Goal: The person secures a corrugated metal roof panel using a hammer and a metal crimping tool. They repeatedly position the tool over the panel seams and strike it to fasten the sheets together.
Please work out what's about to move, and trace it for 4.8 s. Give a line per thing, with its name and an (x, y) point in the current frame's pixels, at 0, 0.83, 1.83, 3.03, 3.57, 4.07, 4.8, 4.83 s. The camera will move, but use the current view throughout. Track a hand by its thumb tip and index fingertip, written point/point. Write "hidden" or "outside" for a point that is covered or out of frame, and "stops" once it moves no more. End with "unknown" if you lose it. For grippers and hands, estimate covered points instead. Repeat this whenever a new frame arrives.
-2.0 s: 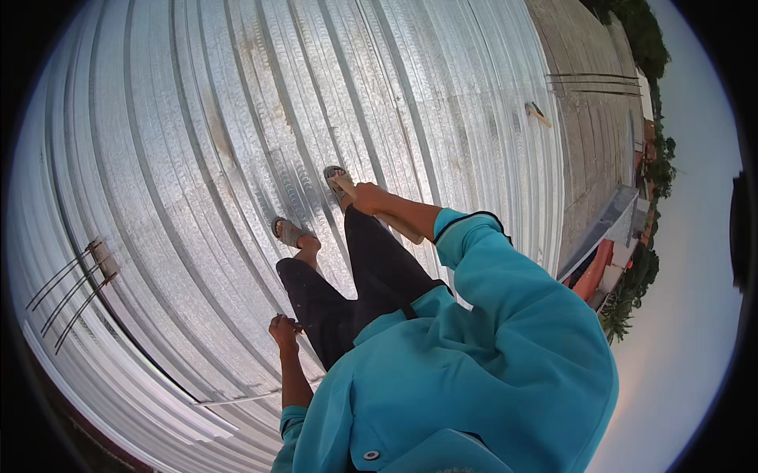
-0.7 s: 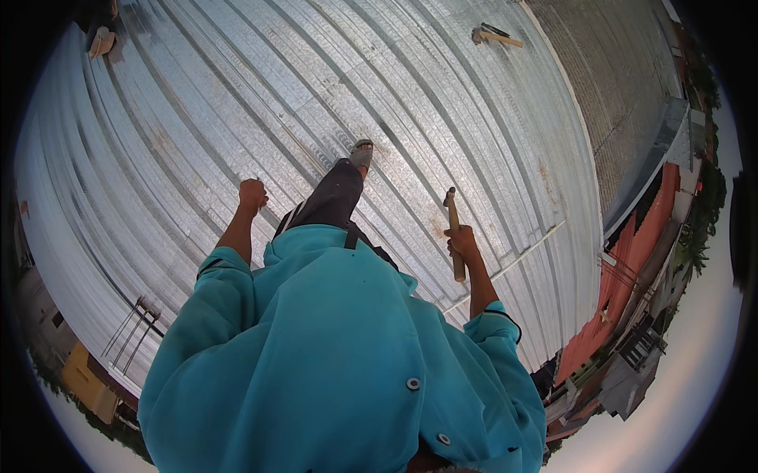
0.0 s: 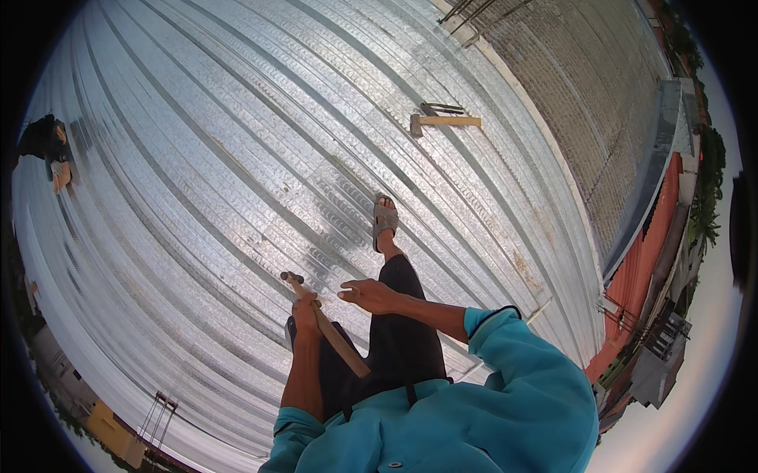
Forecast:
wooden-handled hammer: (326, 324) (400, 204) (275, 450) (202, 458) (189, 445) (175, 432) (178, 384) (178, 383)
wooden-handled hatchet: (443, 122) (464, 68) (274, 424) (202, 447) (191, 436) (177, 424) (185, 377) (185, 376)
metal pincers: (443, 109) hidden hidden (175, 421) (178, 417) (160, 405) (168, 355) (168, 353)
left hand: (313, 294)/(314, 297) (397, 191)/(396, 195) (257, 446)/(258, 438) (198, 459)/(197, 454) (183, 443)/(183, 439) (169, 428)/(169, 424) (174, 379)/(176, 376) (174, 378)/(177, 375)
right hand: (344, 285)/(345, 268) (465, 71)/(468, 67) (281, 439)/(272, 425) (178, 433)/(177, 431) (179, 423)/(179, 421) (161, 409)/(161, 410) (169, 358)/(169, 355) (169, 356)/(169, 353)

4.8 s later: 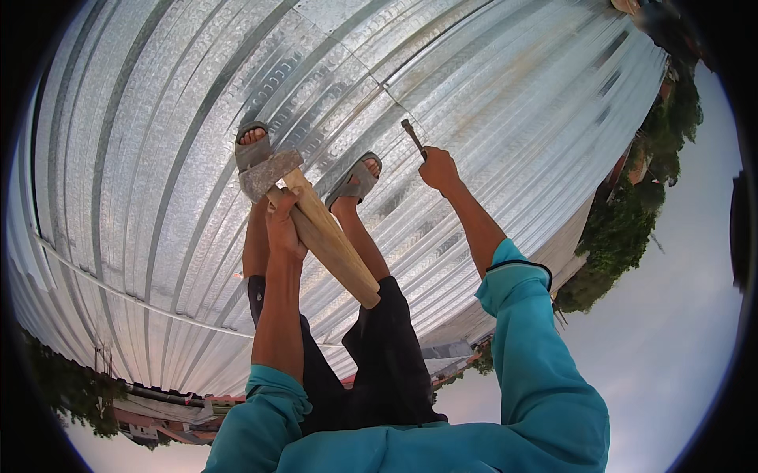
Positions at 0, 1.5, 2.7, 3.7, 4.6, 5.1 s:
wooden-handled hammer: (314, 240) (319, 209) (319, 254) (343, 228) (349, 211) (339, 212)
wooden-handled hatchet: (320, 223) (322, 189) (326, 238) (345, 210) (351, 190) (343, 192)
metal pincers: (420, 150) (399, 83) (573, 170) (363, 160) (419, 98) (415, 92)
left hand: (301, 191)/(298, 180) (312, 176)/(311, 177) (310, 211)/(306, 200) (340, 194)/(334, 192) (346, 178)/(341, 179) (339, 183)/(334, 184)
right hand: (426, 166)/(426, 158) (403, 92)/(404, 81) (573, 212)/(574, 178) (356, 168)/(364, 165) (423, 107)/(426, 100) (423, 106)/(421, 100)

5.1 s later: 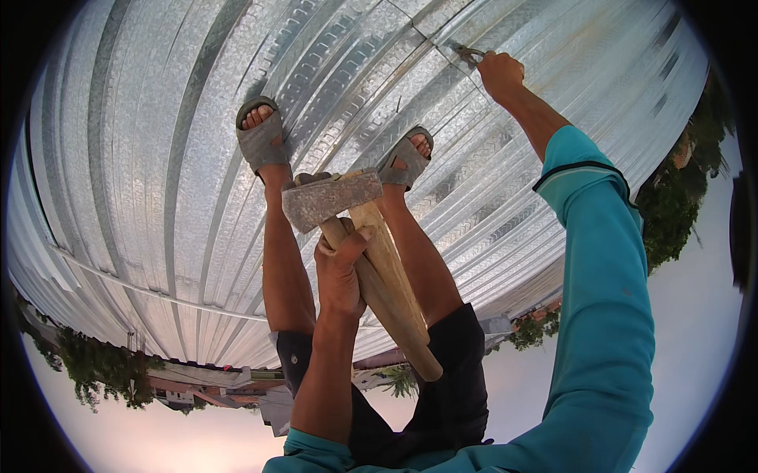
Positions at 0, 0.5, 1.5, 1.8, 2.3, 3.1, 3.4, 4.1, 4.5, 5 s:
wooden-handled hammer: (371, 281) (373, 285) (385, 216) (457, 249) (431, 264) (400, 262) (365, 356) (358, 426) (371, 424) (361, 426)
wooden-handled hatchet: (377, 244) (377, 253) (395, 167) (460, 218) (434, 228) (407, 222) (378, 329) (369, 414) (382, 411) (377, 409)
metal pincers: (481, 58) (473, 70) (495, 44) (495, 74) (488, 65) (510, 93) (731, 269) (446, 271) (485, 302) (509, 315)
left hand: (368, 230)/(361, 226) (372, 240)/(364, 241) (392, 154)/(382, 158) (443, 188)/(431, 190) (421, 206)/(411, 207) (390, 198)/(378, 199) (345, 292)/(339, 272) (359, 403)/(352, 378) (378, 400)/(379, 382) (372, 395)/(367, 363)
right hand: (494, 79)/(490, 70) (486, 84)/(486, 79) (523, 46)/(504, 34) (507, 91)/(508, 85) (498, 83)/(499, 77) (516, 119)/(504, 111) (716, 322)/(717, 285) (437, 283)/(436, 280) (477, 315)/(473, 306) (495, 336)/(499, 332)

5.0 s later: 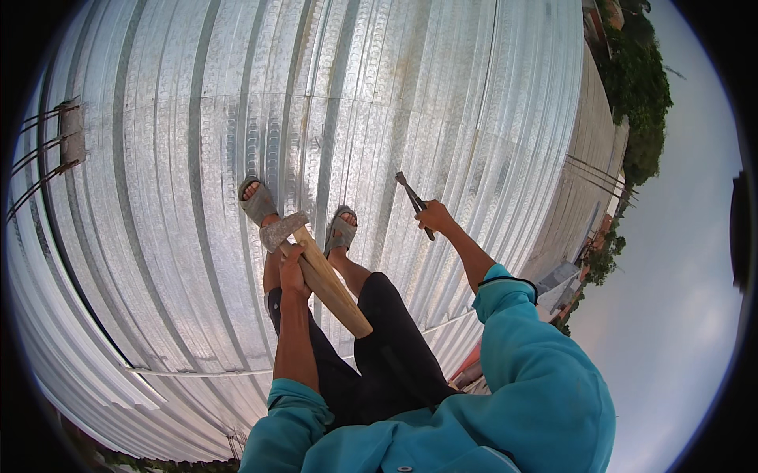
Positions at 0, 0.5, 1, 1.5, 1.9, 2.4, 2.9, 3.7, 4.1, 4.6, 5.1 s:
wooden-handled hammer: (319, 284) (343, 255) (366, 241) (369, 226) (369, 218) (366, 223) (363, 226) (368, 216) (378, 229) (354, 291) (373, 313)
wooden-handled hatchet: (321, 267) (349, 241) (371, 227) (370, 211) (369, 203) (367, 206) (364, 211) (369, 202) (384, 216) (362, 278) (379, 302)
metal pincers: (416, 203) (432, 174) (448, 147) (430, 91) (408, 83) (400, 83) (395, 93) (413, 85) (622, 146) (433, 223) (400, 225)
left hand: (302, 246)/(303, 240) (333, 214)/(333, 213) (357, 205)/(358, 206) (356, 191)/(352, 191) (358, 188)/(355, 189) (356, 194)/(354, 194) (351, 197)/(348, 198) (350, 187)/(348, 189) (367, 189)/(365, 190) (347, 245)/(345, 237) (373, 278)/(365, 271)
right hand: (416, 222)/(421, 219) (439, 188)/(435, 182) (458, 161)/(455, 155) (435, 97)/(436, 93) (416, 92)/(415, 85) (408, 89)/(407, 84) (400, 98)/(401, 98) (424, 88)/(427, 86) (635, 164)/(637, 155) (442, 238)/(440, 235) (396, 254)/(396, 247)

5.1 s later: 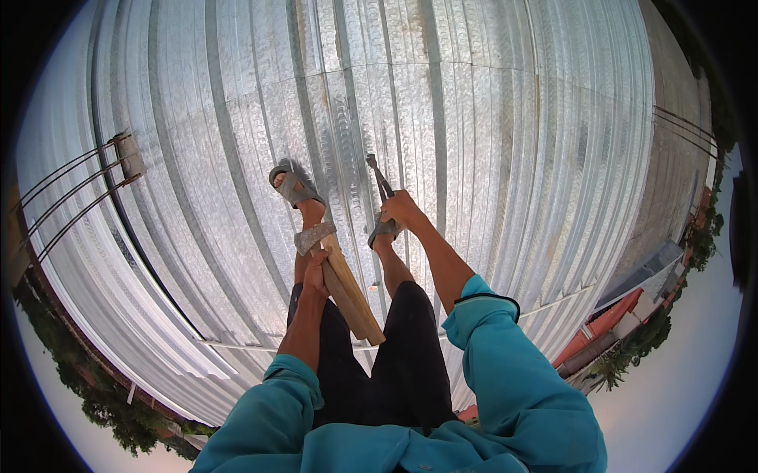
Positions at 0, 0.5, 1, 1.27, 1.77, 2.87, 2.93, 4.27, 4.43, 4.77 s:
wooden-handled hammer: (335, 290) (395, 290) (458, 302) (474, 304) (474, 294) (466, 180) (468, 165) (503, 93) (505, 97) (503, 99)
wooden-handled hatchet: (345, 278) (400, 281) (465, 291) (480, 290) (480, 281) (477, 163) (477, 149) (500, 86) stops
metal pincers: (384, 187) (471, 249) (484, 269) (494, 262) (507, 271) (517, 82) (514, 76) (492, 32) (494, 34) (486, 35)
left hand: (329, 248)/(329, 242) (400, 250)/(383, 238) (471, 260)/(451, 237) (485, 259)/(478, 261) (483, 251)/(478, 254) (452, 123)/(455, 130) (452, 107)/(453, 116) (488, 73)/(484, 81) stops
right hand: (381, 221)/(384, 213) (470, 267)/(472, 265) (481, 287)/(481, 285) (491, 278)/(490, 280) (504, 279)/(500, 289) (527, 103)/(519, 95) (525, 92)/(518, 87) (498, 38)/(498, 36) (496, 38)/(496, 35) (489, 42)/(490, 43)

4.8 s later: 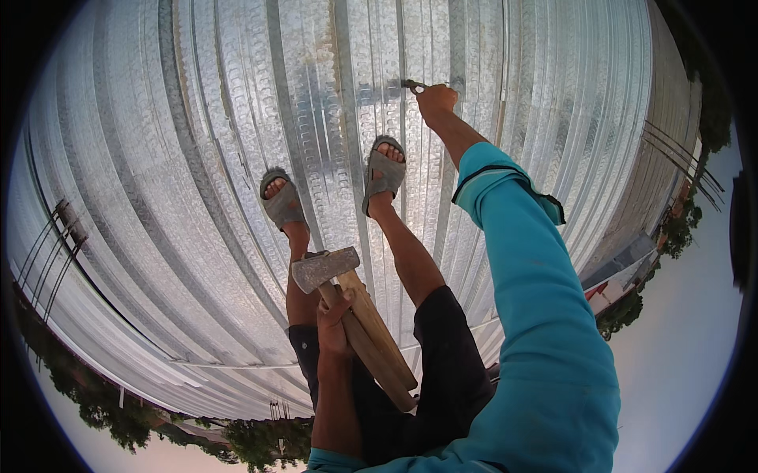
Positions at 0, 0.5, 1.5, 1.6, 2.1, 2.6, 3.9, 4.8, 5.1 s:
wooden-handled hammer: (359, 338) (356, 331) (354, 324) (347, 323) (350, 327) (361, 346) (295, 335) (288, 330) (287, 335)
wooden-handled hatchet: (365, 311) (363, 305) (357, 296) (351, 295) (355, 302) (365, 327) (297, 313) (289, 308) (288, 314)
metal pincers: (425, 90) (417, 88) (419, 87) (425, 92) (423, 94) (567, 169) (317, 109) (311, 100) (308, 114)
left hand: (348, 293)/(352, 285) (346, 289)/(352, 285) (336, 279)/(344, 275) (333, 282)/(342, 276) (337, 287)/(344, 281) (337, 307)/(346, 300) (280, 298)/(294, 292) (274, 293)/(284, 292) (274, 298)/(284, 297)
right hand: (426, 104)/(429, 103) (433, 99)/(432, 95) (433, 92)/(434, 91) (435, 106)/(437, 107) (426, 111)/(431, 110) (588, 190)/(588, 182) (331, 120)/(323, 103) (325, 102)/(309, 89) (321, 121)/(307, 108)

